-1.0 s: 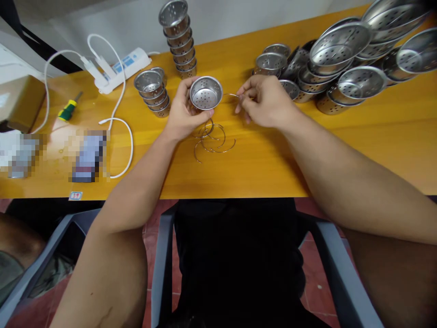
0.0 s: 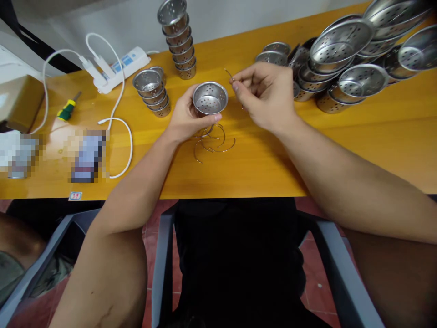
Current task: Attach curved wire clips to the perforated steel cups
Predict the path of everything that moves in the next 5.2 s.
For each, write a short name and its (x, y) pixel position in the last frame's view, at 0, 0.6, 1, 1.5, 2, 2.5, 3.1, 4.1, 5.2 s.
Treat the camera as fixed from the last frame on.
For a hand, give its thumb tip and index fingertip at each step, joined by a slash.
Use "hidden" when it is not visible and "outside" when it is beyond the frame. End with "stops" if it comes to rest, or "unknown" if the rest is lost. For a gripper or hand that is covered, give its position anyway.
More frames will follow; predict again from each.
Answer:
small perforated steel cup: (210, 98) (212, 99) (212, 101) (213, 104) (218, 108) (219, 109) (214, 110) (212, 107) (222, 81)
curved wire clip: (232, 80) (228, 106) (239, 95) (239, 82) (228, 95) (224, 100) (218, 114) (215, 111) hidden
left hand: (214, 119)/(208, 87) (218, 122)/(213, 89) (220, 120)/(213, 90) (218, 124)/(214, 91) (223, 129)/(220, 95) (232, 129)/(224, 101) (224, 130)/(221, 101) (222, 127)/(218, 94) (215, 115)/(202, 77)
right hand: (225, 85)/(226, 85) (211, 97)/(220, 91) (225, 95)/(229, 96) (225, 86)/(240, 91) (213, 101)/(230, 102) (209, 97)/(220, 103) (210, 116)/(227, 109) (213, 114)/(219, 102) (226, 98)/(218, 99)

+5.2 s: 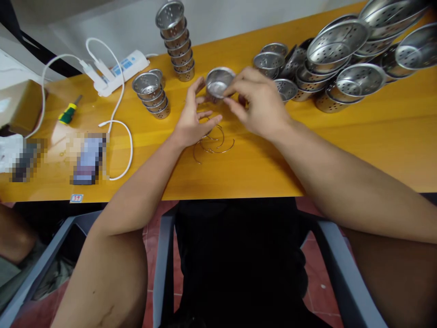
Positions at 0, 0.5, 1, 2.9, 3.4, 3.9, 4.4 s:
small perforated steel cup: (219, 84) (241, 71) (273, 51) stops
small perforated steel cup: (147, 86) (147, 86) (147, 86) hidden (188, 87) (199, 92) (198, 96)
curved wire clip: hidden hidden hidden (234, 138) (223, 125) (234, 93) (230, 86)
left hand: (215, 116)/(201, 79) (215, 112)/(205, 77) (165, 78)/(128, 63) unknown

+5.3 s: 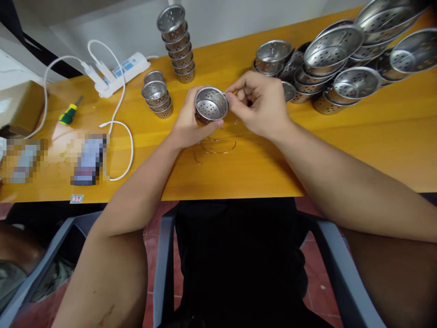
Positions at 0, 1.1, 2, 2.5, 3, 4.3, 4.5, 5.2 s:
small perforated steel cup: (211, 105) (212, 109) (213, 111) (211, 110) (205, 101) (212, 105) (243, 83) (270, 87)
curved wire clip: (225, 95) (219, 104) (216, 117) (214, 118) hidden hidden hidden hidden
left hand: (218, 122)/(210, 90) (221, 127)/(219, 100) (217, 129)/(217, 99) (217, 129)/(216, 95) (212, 119)/(204, 82) (216, 127)/(209, 90) (217, 125)/(208, 90) (215, 122)/(214, 95)
right hand: (213, 97)/(219, 98) (210, 99)/(215, 106) (214, 125)/(226, 116) (211, 123)/(224, 117) (210, 110)/(212, 99) (212, 126)/(210, 123) (241, 106)/(236, 102) (270, 102)/(267, 99)

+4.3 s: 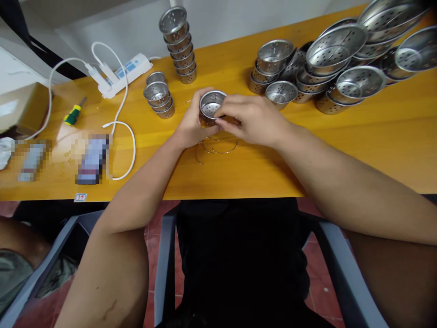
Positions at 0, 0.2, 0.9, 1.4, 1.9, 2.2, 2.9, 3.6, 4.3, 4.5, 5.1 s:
small perforated steel cup: (212, 106) (243, 84) (272, 87) (284, 85) stops
small perforated steel cup: (156, 92) (156, 92) (156, 92) (156, 92) (155, 90) (155, 89) (195, 99) (201, 104) (195, 95) (192, 97) (202, 101)
curved wire clip: hidden hidden hidden hidden hidden hidden (225, 129) (214, 127) (223, 101) (227, 94) (230, 88)
left hand: (217, 127)/(210, 90) (219, 125)/(210, 90) (216, 122)/(215, 95) (171, 79)/(131, 65) (168, 86)/(146, 82) (169, 86)/(145, 78) (210, 114)/(195, 80) (210, 115)/(204, 93) (208, 113)/(192, 78) (211, 112)/(194, 79) (211, 121)/(199, 88)
right hand: (213, 127)/(212, 123) (242, 106)/(237, 102) (271, 102)/(268, 99) (254, 81)/(251, 82) (226, 111)/(234, 114) (225, 150)/(228, 144) (233, 140)/(232, 139) (218, 127)/(216, 132) (216, 104)/(218, 104) (215, 97)/(219, 94) (213, 96)/(226, 96)

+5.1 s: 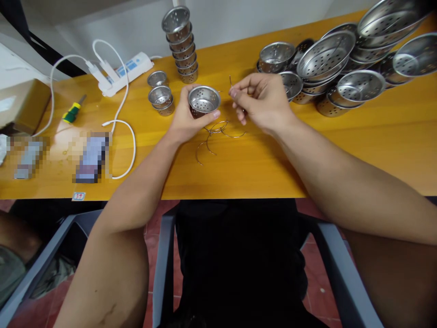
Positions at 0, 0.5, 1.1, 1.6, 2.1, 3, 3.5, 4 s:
small perforated steel cup: (204, 101) (215, 110) (214, 110) (214, 112) (214, 112) (209, 103) (210, 105) (216, 89)
curved wire clip: (232, 88) (226, 99) (221, 104) (218, 115) (217, 116) hidden hidden hidden
left hand: (212, 121)/(201, 88) (221, 136)/(215, 100) (229, 120)/(217, 104) (225, 134)/(220, 104) (226, 129)/(218, 104) (223, 118)/(209, 87) (226, 118)/(212, 89) (222, 117)/(207, 79)
right hand: (216, 96)/(227, 97) (213, 107)/(222, 107) (211, 102)/(220, 106) (218, 117)/(228, 110) (215, 118)/(228, 111) (213, 117)/(218, 101) (205, 131)/(207, 118) (220, 104)/(219, 102)

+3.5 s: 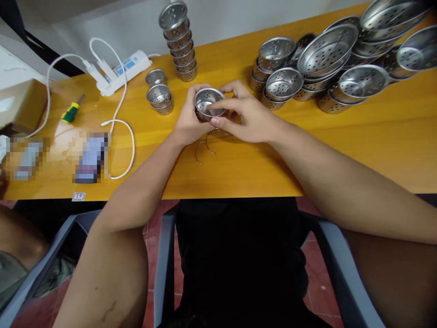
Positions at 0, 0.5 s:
small perforated steel cup: (209, 103) (214, 87)
left hand: (225, 117)/(211, 87) (221, 115)/(205, 77)
right hand: (204, 129)/(206, 116) (219, 102)/(217, 100)

